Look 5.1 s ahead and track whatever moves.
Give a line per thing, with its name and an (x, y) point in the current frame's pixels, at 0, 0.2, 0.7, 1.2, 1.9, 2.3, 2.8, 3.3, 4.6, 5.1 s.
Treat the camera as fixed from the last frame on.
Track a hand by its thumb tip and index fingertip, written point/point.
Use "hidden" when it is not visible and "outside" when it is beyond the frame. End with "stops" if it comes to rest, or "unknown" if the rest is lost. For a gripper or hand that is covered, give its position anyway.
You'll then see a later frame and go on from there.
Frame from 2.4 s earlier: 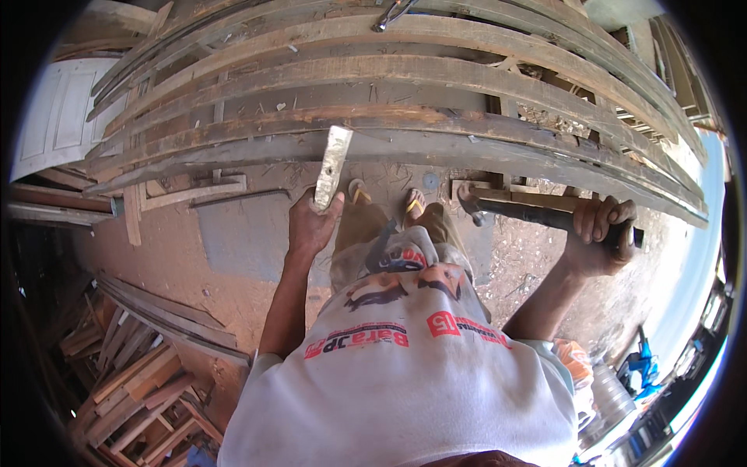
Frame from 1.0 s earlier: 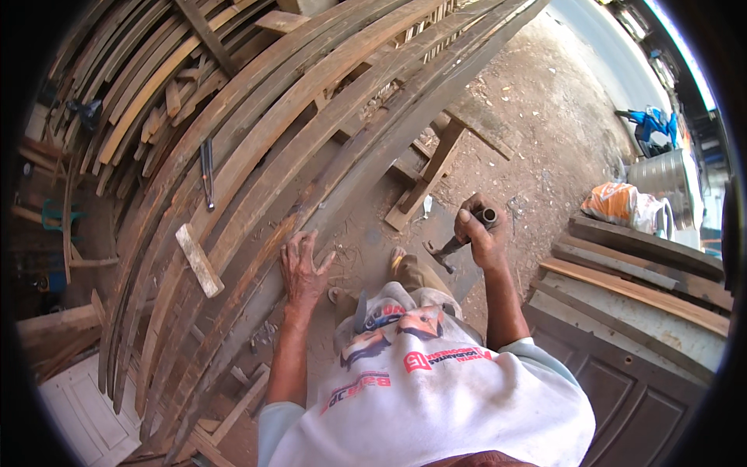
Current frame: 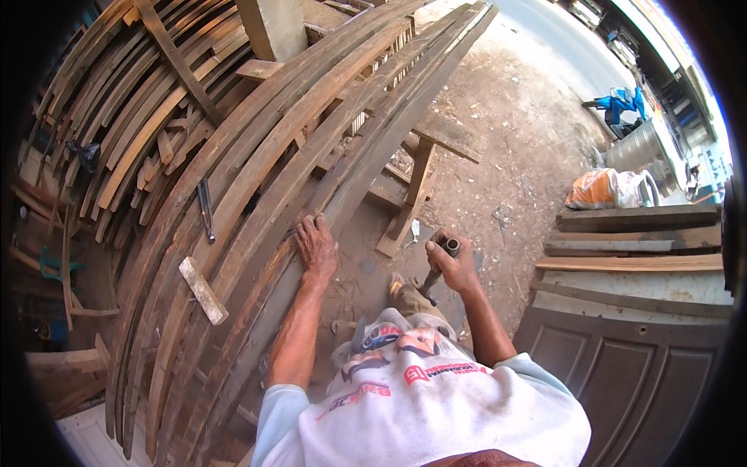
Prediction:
claw hammer with black pipe handle: (434, 272) (448, 277) (464, 243) (472, 224) (468, 124) (473, 114) (463, 118) (445, 122) (406, 98) (425, 96)
long gray wooden plank with nails: (315, 243) (327, 245) (337, 257) (327, 287) (338, 265) (326, 282) (340, 273) (336, 274) (336, 269) (330, 272)
left hand: (334, 243)/(320, 215) (333, 268)/(320, 241) (345, 279)/(324, 261) (285, 381)/(258, 367) (346, 270)/(324, 251) (322, 306)/(302, 297) (327, 297)/(305, 294) (326, 297)/(300, 291) (320, 303)/(288, 294) (321, 303)/(287, 294)
right hand: (428, 243)/(434, 253) (443, 246)/(447, 256) (453, 217)/(458, 227) (486, 183)/(485, 192) (477, 96)/(476, 101) (484, 80)/(483, 86) (467, 80)/(470, 88) (426, 91)/(432, 95) (363, 35)/(375, 48) (410, 33)/(414, 43)

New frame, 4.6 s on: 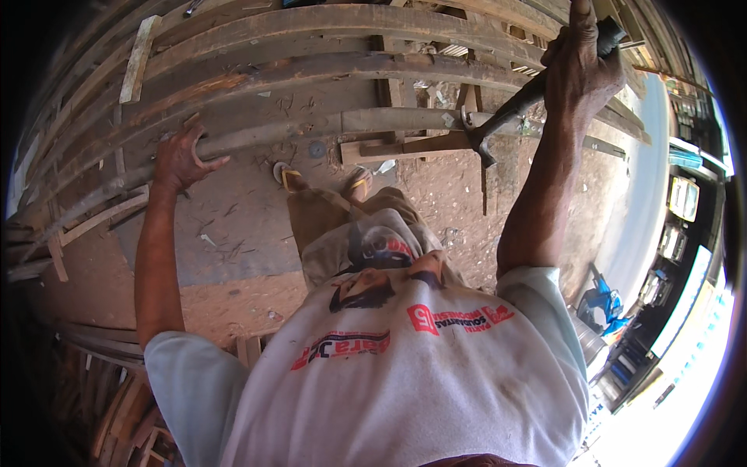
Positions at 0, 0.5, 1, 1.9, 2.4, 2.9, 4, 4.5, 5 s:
claw hammer with black pipe handle: (523, 99) (530, 112) (525, 119) (539, 120) (584, 136) (588, 181) (557, 254) (542, 227) (546, 224)
long gray wooden plank with nails: (280, 132) (272, 131) (276, 128) (279, 133) (287, 128) (299, 125) (389, 118) (382, 111) (280, 143)
left hand: (220, 160)/(204, 124) (222, 160)/(203, 123) (225, 162)/(202, 129) (228, 166)/(210, 128) (231, 158)/(213, 122) (225, 162)/(209, 123) (405, 161)/(444, 128) (392, 135)/(397, 108) (260, 172)/(262, 133)
right hand: (585, 4)/(571, 28) (598, 70)/(588, 78) (591, 70)/(574, 86) (612, 89)/(595, 101) (653, 121)/(639, 131) (658, 220)/(650, 219) (572, 272)/(563, 264) (568, 223)/(561, 225) (589, 231)/(574, 226)

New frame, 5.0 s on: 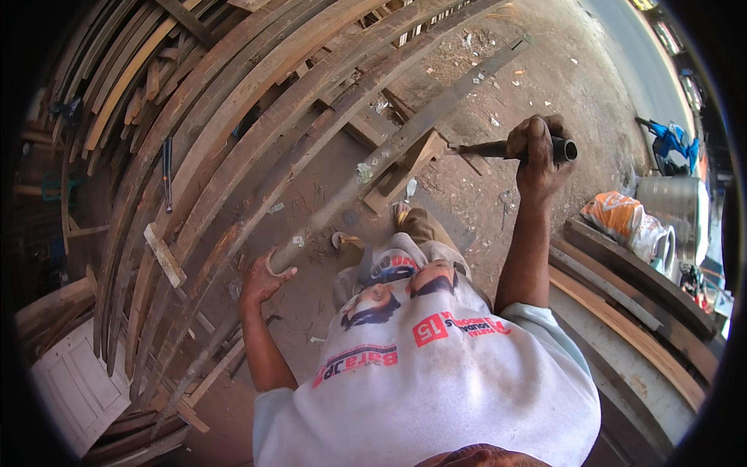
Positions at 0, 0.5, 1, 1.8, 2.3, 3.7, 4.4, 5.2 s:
claw hammer with black pipe handle: (496, 149) (432, 129) (385, 139) (459, 89) (424, 116) (465, 104) (523, 124) (500, 148)
left hand: (297, 272)/(281, 245) (292, 273)/(275, 251) (293, 272)/(277, 250) (296, 268)/(281, 248) (296, 269)/(283, 255) (297, 274)/(273, 257) (331, 233)/(305, 202) (244, 208)/(209, 192)
right hand: (535, 117)/(526, 125) (423, 88)/(444, 87) (328, 64)/(369, 57) outside/(466, 3) (460, 24)/(468, 49) (504, 47)/(512, 71) (624, 94)/(609, 104) (572, 139)/(564, 149)

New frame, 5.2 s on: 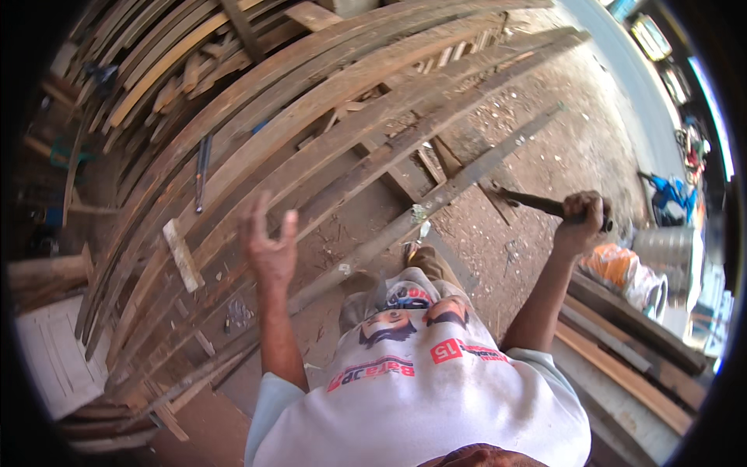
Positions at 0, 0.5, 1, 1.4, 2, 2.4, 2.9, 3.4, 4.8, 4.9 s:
claw hammer with black pipe handle: (539, 203) (546, 191) (535, 191) (533, 180) (513, 184) (558, 192) (593, 208) (606, 199) (551, 122) (545, 125)
short pale wood block: (183, 255) (183, 255) (183, 255) (182, 257) (204, 265) (457, 230) (487, 221) (507, 247) (522, 127) (509, 136)
left hand: (294, 225)/(260, 201) (191, 269)/(178, 272) (253, 266)/(229, 267) (205, 266)/(175, 278) (224, 305)/(227, 281) (468, 267)/(444, 254) (497, 243)/(476, 241) (510, 260)/(497, 257) (524, 136)/(516, 140) (513, 145)/(499, 148)
right hand: (597, 200)/(590, 207) (591, 174)/(583, 181) (577, 156)/(564, 159) (574, 119)/(560, 134) (517, 156)/(522, 162) (541, 194)/(546, 189) (587, 184)/(586, 190) (624, 182)/(606, 182) (537, 107)/(525, 102) (531, 115)/(516, 112)

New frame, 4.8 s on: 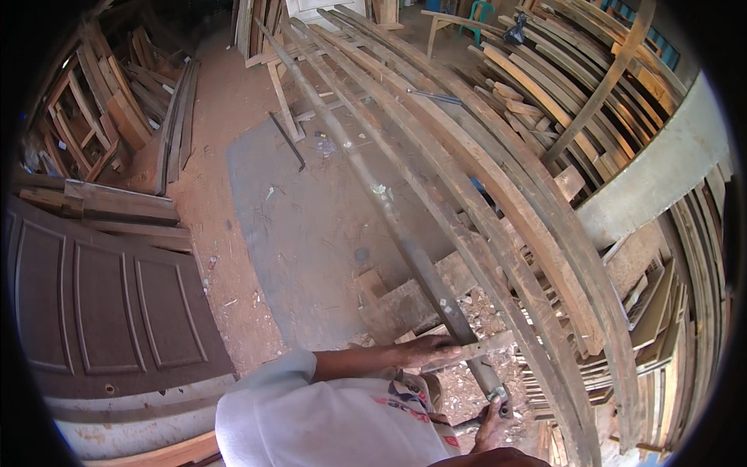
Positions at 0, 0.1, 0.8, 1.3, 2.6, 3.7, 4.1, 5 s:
claw hammer with black pipe handle: (476, 420) (472, 405) (517, 396) (542, 328) (521, 374) (504, 306) (501, 345) (513, 316)
short pale wood block: (469, 350) (459, 329) (458, 300) (453, 308) (448, 305) (441, 274) (435, 294) (430, 290)
long gray wooden plank with nails: (353, 149) (353, 149) (353, 149) (353, 149) (353, 149) (403, 201) (385, 205) (401, 220)
left hand: (458, 349)/(455, 355) (448, 328)/(445, 332) (440, 303)/(413, 301) (447, 309)/(422, 307) (442, 322)/(429, 302) (426, 295)/(414, 286) (424, 304)/(408, 293) (425, 304)/(416, 292)
right hand: (495, 396)/(500, 389) (485, 379)/(488, 371) (513, 378)/(513, 380) (645, 374)/(624, 354) (625, 381)/(575, 382) (592, 243)/(545, 271) (616, 324)/(566, 333) (632, 285)/(577, 294)

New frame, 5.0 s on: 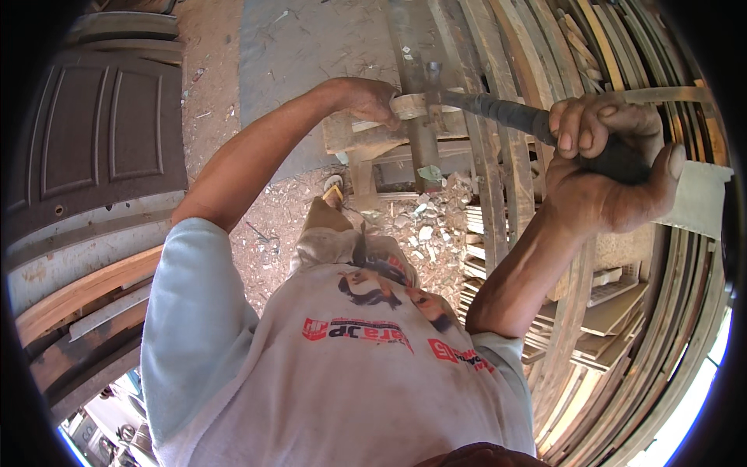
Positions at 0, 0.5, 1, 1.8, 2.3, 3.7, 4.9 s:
claw hammer with black pipe handle: (514, 114) (496, 83) (469, 95) (478, 31) outside outside (505, 31)
short pale wood block: (409, 106) (408, 99) (408, 91) (405, 83) (411, 80) (412, 66) (407, 114)
long gray wooden plank with nails: (403, 23) (401, 26) outside (385, 2) outside outside outside
left hand: (397, 127)/(392, 115) (396, 124)/(380, 125) (389, 113)/(380, 115) (390, 106)/(382, 109) (396, 102)/(388, 104) (389, 85)/(378, 92) (401, 130)/(390, 102)
right hand: (680, 167)/(614, 119) (650, 71)/(584, 48) (622, 140)/(541, 105) unknown

